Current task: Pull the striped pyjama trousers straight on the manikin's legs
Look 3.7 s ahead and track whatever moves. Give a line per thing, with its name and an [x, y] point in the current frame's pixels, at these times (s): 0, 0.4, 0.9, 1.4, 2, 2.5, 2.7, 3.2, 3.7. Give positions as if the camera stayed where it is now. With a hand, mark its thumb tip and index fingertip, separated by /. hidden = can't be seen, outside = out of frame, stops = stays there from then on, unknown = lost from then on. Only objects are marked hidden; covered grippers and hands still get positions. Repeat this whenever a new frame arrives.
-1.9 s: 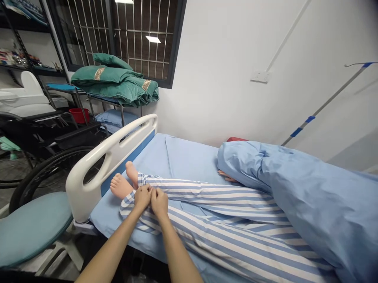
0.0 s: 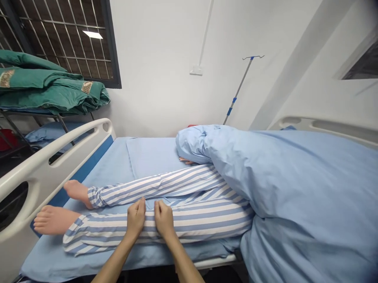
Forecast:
striped pyjama trousers: [189, 216] [196, 215] [215, 216] [192, 218] [194, 222] [195, 219] [190, 219] [178, 214] [172, 210]
manikin's left leg: [151, 222] [144, 223] [155, 226] [162, 225] stops
left hand: [145, 199]/[145, 212] [164, 198]/[163, 210] [185, 201]/[181, 213] [210, 203]/[207, 214] [219, 207]/[217, 215] [161, 200]/[157, 210] [118, 205]/[115, 214] [112, 209]/[112, 213] [111, 209]/[114, 211]
right hand: [156, 202]/[155, 213] [168, 202]/[166, 210] [194, 203]/[192, 213] [219, 203]/[218, 213] [240, 198]/[239, 208] [234, 199]/[233, 208] [230, 200]/[232, 208] [176, 191]/[180, 196] [110, 200]/[106, 190]

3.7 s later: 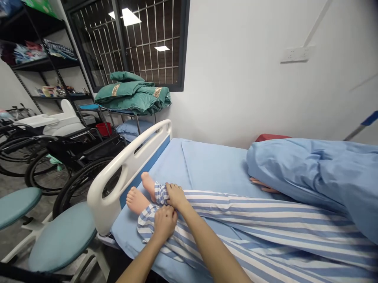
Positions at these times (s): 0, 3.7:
striped pyjama trousers: [248, 252] outside
manikin's right leg: [230, 206] [277, 175]
left hand: [170, 210]/[171, 212] [211, 111]/[177, 109]
right hand: [168, 199]/[165, 187] [202, 128]/[209, 118]

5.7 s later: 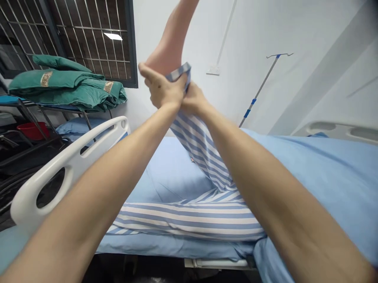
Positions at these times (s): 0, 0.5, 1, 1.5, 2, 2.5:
striped pyjama trousers: [204, 216] [168, 209] [190, 209] [193, 214] stops
manikin's right leg: [201, 145] [178, 166] [175, 175] [174, 178] stops
left hand: [184, 69]/[148, 59] [124, 143]/[110, 146] [123, 173]/[116, 179] [114, 181]/[113, 181] [118, 180]/[114, 180] [111, 183]/[112, 181]
right hand: [169, 97]/[177, 82] [132, 158]/[135, 145] [133, 181]/[133, 170] [139, 183]/[140, 172] [145, 201]/[146, 194] [112, 222]/[119, 203]

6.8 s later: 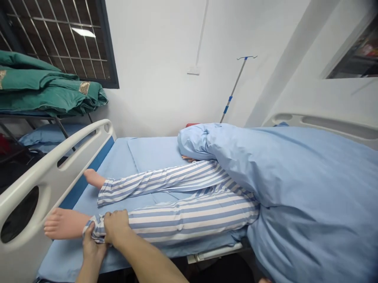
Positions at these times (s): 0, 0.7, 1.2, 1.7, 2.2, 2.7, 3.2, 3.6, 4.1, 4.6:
striped pyjama trousers: [192, 214] [198, 210] [192, 195] [183, 172] [183, 216] [182, 213] [184, 215] [184, 216] [181, 213] [195, 214]
manikin's left leg: [171, 220] [172, 213] [172, 193] [172, 166] [174, 218] [174, 216] [174, 221] [171, 221] [170, 221] [165, 223]
left hand: [97, 221]/[100, 215] [90, 208]/[90, 203] unknown
right hand: [101, 236]/[104, 218] [97, 226]/[101, 203] unknown

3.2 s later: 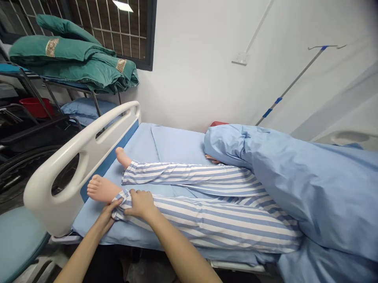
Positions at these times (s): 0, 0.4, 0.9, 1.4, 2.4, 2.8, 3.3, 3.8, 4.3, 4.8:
striped pyjama trousers: [210, 218] [209, 218] [207, 215] [216, 219] [217, 216] [219, 217] [220, 216] [225, 218] [229, 220] [229, 214]
manikin's left leg: [192, 218] [189, 217] [187, 217] [181, 216] stops
left hand: [123, 199]/[123, 195] [123, 201]/[123, 195] [123, 198]/[123, 195] [112, 215]/[107, 213] [145, 161]/[144, 158] [144, 174]/[148, 163] [167, 193]/[165, 197] [165, 198]/[164, 199] [155, 188]/[156, 181] [142, 169]/[146, 163]
right hand: [125, 213]/[132, 195] [131, 190]/[125, 188] [127, 180]/[125, 179] [167, 186]/[166, 184] [182, 190]/[181, 189] [182, 190]/[181, 189] [182, 187]/[181, 188] [188, 200]/[188, 203] [188, 197]/[185, 195] [194, 194]/[193, 197]

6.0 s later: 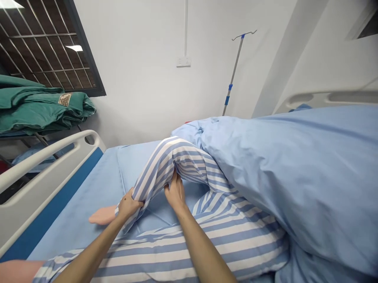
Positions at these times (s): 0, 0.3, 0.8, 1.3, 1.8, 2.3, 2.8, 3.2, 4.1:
striped pyjama trousers: [216, 238] [213, 240] [211, 240] [208, 238] [206, 244] [215, 242] [212, 241] [209, 240] [208, 240]
manikin's right leg: [173, 151] [171, 153] [157, 188] [156, 196] [160, 171] [171, 150] [166, 158] [159, 176] [158, 196]
left hand: [140, 203]/[138, 193] [134, 207]/[133, 196] [87, 233]/[94, 213] [87, 230]/[95, 214] [105, 221]/[108, 207] [141, 205]/[137, 193] [124, 213]/[122, 200] [98, 225]/[101, 208] [90, 229]/[96, 214]
right hand: [169, 185]/[174, 167] [171, 186]/[176, 170] [164, 208]/[166, 201] [163, 215]/[165, 210] [161, 192]/[166, 183] [171, 182]/[180, 167] [174, 186]/[177, 174] [165, 197]/[169, 190] [162, 215]/[165, 208]

